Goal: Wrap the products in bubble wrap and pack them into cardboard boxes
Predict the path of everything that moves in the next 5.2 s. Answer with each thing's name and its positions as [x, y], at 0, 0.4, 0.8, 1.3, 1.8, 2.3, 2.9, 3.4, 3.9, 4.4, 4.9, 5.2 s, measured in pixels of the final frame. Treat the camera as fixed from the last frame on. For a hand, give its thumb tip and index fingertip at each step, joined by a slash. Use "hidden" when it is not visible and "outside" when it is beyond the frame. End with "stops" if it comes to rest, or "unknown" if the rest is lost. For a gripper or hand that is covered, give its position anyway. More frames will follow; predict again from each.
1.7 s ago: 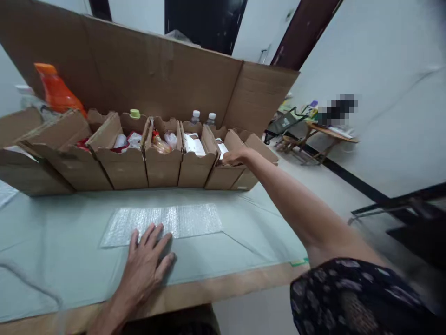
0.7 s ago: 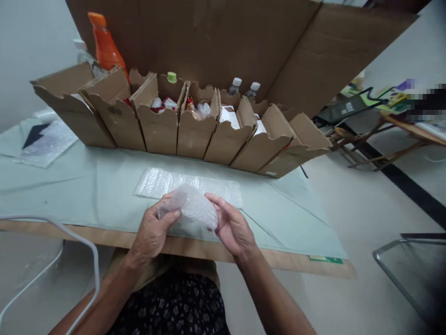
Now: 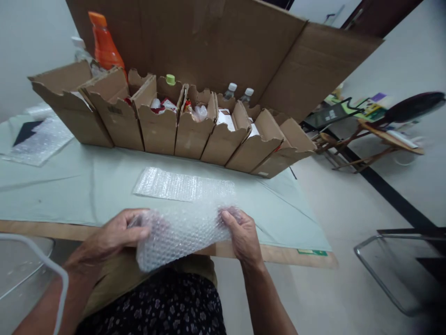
clear bubble wrap sheet: [183, 233] [190, 198] [189, 205] stops
clear bubble wrap sheet: hidden hidden hidden hidden hidden [187, 205] [183, 234] [159, 257] [212, 253] [203, 182] [197, 184] [197, 184]
left hand: [157, 227]/[161, 229] [156, 190]/[153, 175] [187, 208]/[191, 197] [186, 208]/[191, 197] [187, 208]/[190, 198] [190, 217]/[183, 196] [191, 252]/[191, 227] [125, 236]/[157, 215] [159, 269]/[184, 246] [175, 180]/[169, 166] [182, 190]/[187, 182] [182, 194]/[188, 186]
right hand: [222, 210]/[217, 213] [222, 200]/[229, 187] [257, 126]/[247, 124] [220, 127]/[231, 130] [237, 106]/[237, 114] [220, 214]/[211, 211] [195, 251]/[199, 234] [217, 276]/[211, 277] [256, 266]/[249, 264] [240, 184]/[240, 189] [236, 125]/[232, 126] [199, 104]/[202, 107]

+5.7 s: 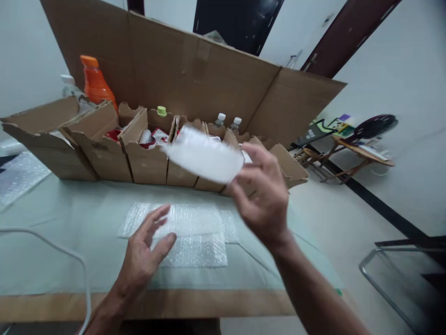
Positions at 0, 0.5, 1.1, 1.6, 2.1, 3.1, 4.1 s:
clear bubble wrap sheet: [203, 155] [170, 243] [177, 238] [184, 237] [193, 218] [178, 234] [178, 234]
clear bubble wrap sheet: [145, 137] [145, 137] [145, 137] [145, 137] [145, 137] [145, 137] [161, 148]
left hand: [172, 233]/[170, 210] [172, 251]/[169, 232] [146, 236]/[143, 220] [157, 237]/[152, 220] [156, 220]/[160, 215] [166, 242]/[178, 225] [168, 237]/[172, 210]
right hand: [229, 177]/[225, 178] [192, 264]/[197, 236] [206, 240]/[206, 234] [218, 236]/[214, 217] [231, 221]/[219, 216] [185, 225]/[179, 214] [171, 152]/[168, 152]

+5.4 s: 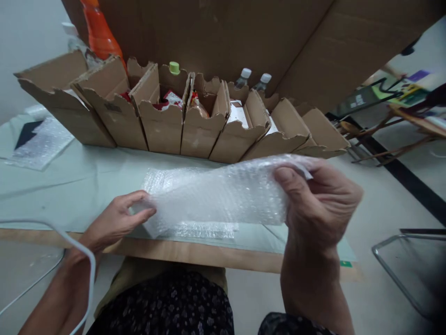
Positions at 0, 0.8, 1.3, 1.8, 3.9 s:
clear bubble wrap sheet: [223, 194] [199, 191] stops
left hand: [158, 206]/[154, 209] [177, 208]/[183, 191] [180, 209]/[186, 190] [183, 209]/[187, 190] unknown
right hand: [269, 172]/[271, 168] [218, 202]/[213, 192] [139, 69]/[137, 76] [122, 79]/[133, 86] [244, 217]/[237, 214]

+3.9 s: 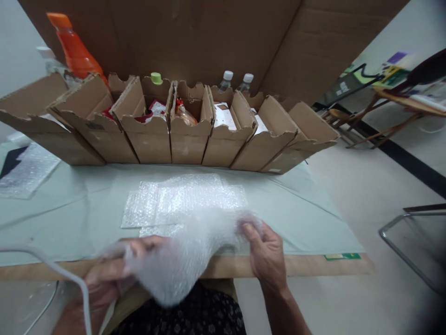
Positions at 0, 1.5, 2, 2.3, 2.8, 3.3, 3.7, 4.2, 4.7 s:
clear bubble wrap sheet: [187, 249] [184, 204] [184, 204] [184, 204] [184, 204] [184, 204] [184, 204] [184, 204] hidden
clear bubble wrap sheet: [56, 98] [56, 98] [56, 98] [38, 74] outside [177, 224] [212, 249] [190, 202] [196, 199]
right hand: [240, 223]/[233, 220] [108, 113]/[102, 122] [83, 99]/[83, 103] unknown

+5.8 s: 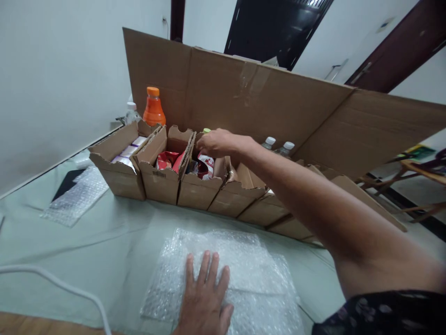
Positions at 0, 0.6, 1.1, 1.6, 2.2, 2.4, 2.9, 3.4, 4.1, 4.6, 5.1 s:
clear bubble wrap sheet: [226, 263] [226, 263] [226, 263] [226, 263] [226, 263] [226, 263] [226, 263] [226, 263] [228, 274] [237, 331] outside
left hand: [222, 298]/[229, 270] [221, 296]/[228, 270] [217, 296]/[226, 274] [218, 296]/[226, 273] [217, 297]/[223, 274] [219, 299]/[224, 275] [218, 300]/[222, 274] [224, 308]/[225, 276] outside/[229, 307] outside unknown

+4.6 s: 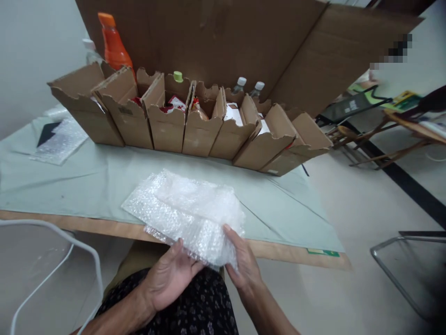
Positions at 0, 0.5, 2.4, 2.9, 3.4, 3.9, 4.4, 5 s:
clear bubble wrap sheet: [195, 207] [205, 245] [37, 132] [47, 124] [48, 121] [42, 125] hidden hidden
right hand: [223, 219]/[216, 215] [270, 262]/[233, 245] [61, 139]/[66, 128] [57, 135]/[70, 122] unknown

